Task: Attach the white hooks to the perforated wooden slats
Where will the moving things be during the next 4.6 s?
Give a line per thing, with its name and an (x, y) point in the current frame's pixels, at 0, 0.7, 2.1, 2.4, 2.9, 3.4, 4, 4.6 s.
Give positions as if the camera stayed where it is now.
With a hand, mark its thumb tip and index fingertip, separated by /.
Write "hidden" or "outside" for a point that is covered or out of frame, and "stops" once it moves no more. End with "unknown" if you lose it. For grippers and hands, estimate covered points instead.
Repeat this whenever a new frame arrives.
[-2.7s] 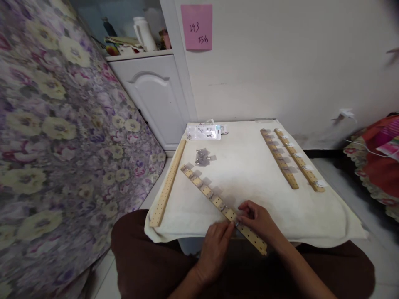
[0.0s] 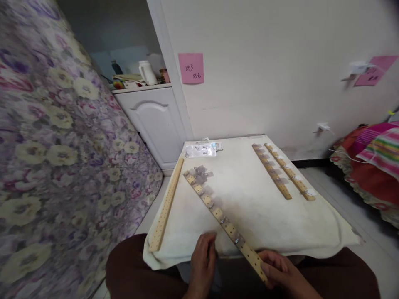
perforated wooden slat with a row of hooks: (221, 219) (240, 201) stops
small hook with translucent pad: hidden hidden (200, 175) (205, 185) (238, 226) (248, 235) (242, 242) (257, 239)
left hand: (214, 245)/(217, 239) (213, 246)/(217, 238) (202, 181)/(205, 182) (200, 185)/(202, 185) (231, 236)/(236, 232) (241, 253)/(248, 249) (238, 248)/(238, 234) (237, 246)/(240, 240)
right hand: (261, 264)/(256, 267) (256, 246)/(254, 246) (263, 226)/(264, 227) (264, 226)/(265, 227) (242, 232)/(236, 232) (246, 240)/(242, 246) (248, 252)/(248, 258) (262, 243)/(260, 237)

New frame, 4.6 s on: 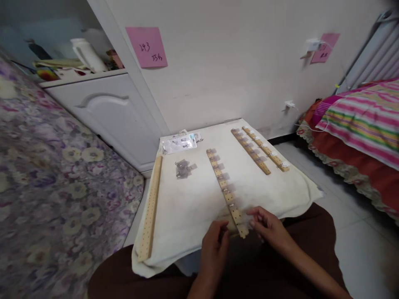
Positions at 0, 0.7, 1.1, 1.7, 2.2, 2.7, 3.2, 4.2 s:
left hand: (229, 232)/(230, 225) (234, 230)/(235, 223) (234, 227)/(236, 222) (234, 226)/(237, 220) (234, 225)/(237, 221) (234, 224)/(238, 220) (234, 224)/(237, 221) (228, 222)/(232, 218)
right hand: (250, 222)/(248, 217) (246, 220)/(244, 215) (247, 219)/(244, 214) (246, 219)/(244, 214) (247, 224)/(244, 211) (246, 223)/(243, 211) (245, 223)/(243, 211) (250, 232)/(248, 231)

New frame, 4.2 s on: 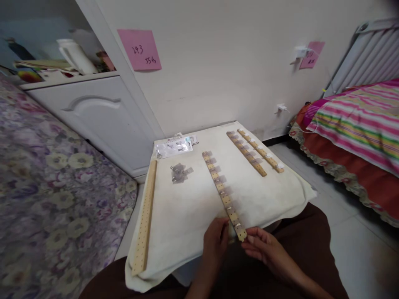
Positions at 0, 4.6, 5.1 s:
perforated wooden slat with a row of hooks: (222, 192) (233, 159) (233, 159)
small hook with translucent pad: (240, 224) (247, 176) (247, 176)
right hand: (249, 236)/(247, 236) (252, 187)/(253, 182) (248, 196)/(248, 190)

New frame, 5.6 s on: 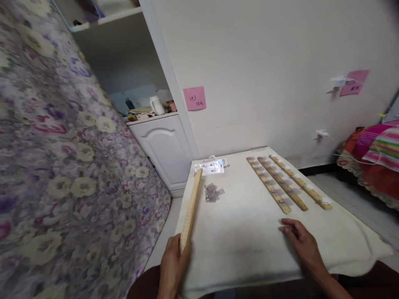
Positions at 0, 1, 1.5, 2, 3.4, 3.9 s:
plain perforated wooden slat: (191, 210) (244, 231) (253, 232) (246, 231) (240, 226) (236, 233)
left hand: (187, 242)/(185, 236) (214, 241)/(218, 230) (219, 237)/(225, 227) (201, 237)/(208, 226) (201, 221)/(207, 215) (196, 223)/(204, 213)
right hand: (284, 227)/(283, 221) (302, 231)/(303, 225) unknown

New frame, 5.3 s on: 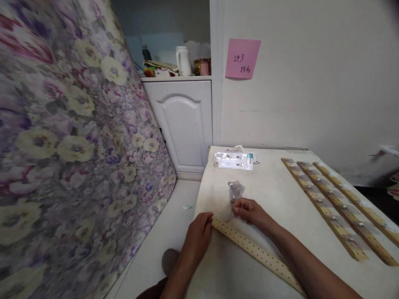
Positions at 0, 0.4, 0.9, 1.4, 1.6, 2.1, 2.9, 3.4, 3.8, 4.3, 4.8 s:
small hook with translucent pad: (229, 216) (221, 221) stops
left hand: (209, 222)/(215, 216) (210, 230)/(216, 223) (211, 229)/(216, 225) (211, 228)/(216, 224) (209, 226)/(215, 223) (214, 233)/(220, 226) (218, 229)/(222, 231) (217, 229)/(222, 231) (217, 228)/(220, 234) (217, 228)/(219, 235) (214, 229)/(218, 231)
right hand: (234, 208)/(235, 211) (222, 215)/(222, 217) (222, 216)/(221, 216) (222, 217)/(220, 216) (222, 217)/(220, 217) (223, 216)/(220, 216) (223, 216)/(221, 216) (223, 216)/(221, 216) (221, 221)/(220, 215) (221, 222)/(219, 215) (237, 223)/(233, 215)

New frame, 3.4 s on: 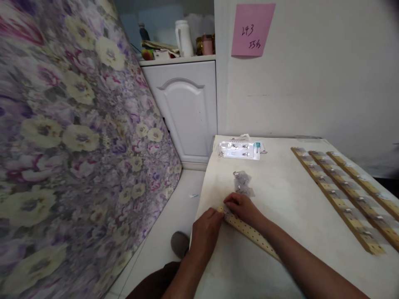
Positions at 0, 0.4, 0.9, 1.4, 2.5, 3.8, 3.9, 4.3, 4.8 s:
small hook with translucent pad: (226, 208) (225, 211) (224, 211) (226, 210) (223, 202) stops
small hook with translucent pad: hidden hidden hidden hidden (248, 192) (248, 191) (249, 192) (250, 197) (234, 211)
left hand: (222, 217)/(226, 219) (221, 217)/(224, 222) (221, 217)/(223, 223) (218, 218)/(223, 219) (209, 212)/(212, 216) (213, 212)/(216, 216) (213, 212)/(216, 216) (214, 214)/(218, 217) (223, 225)/(228, 221)
right hand: (228, 205)/(226, 205) (226, 210)/(225, 204) (225, 210)/(224, 204) (242, 213)/(238, 204) (276, 253)/(277, 250) (248, 197)/(247, 188) (249, 198)/(248, 190) (250, 203)/(250, 196) (242, 219)/(235, 209)

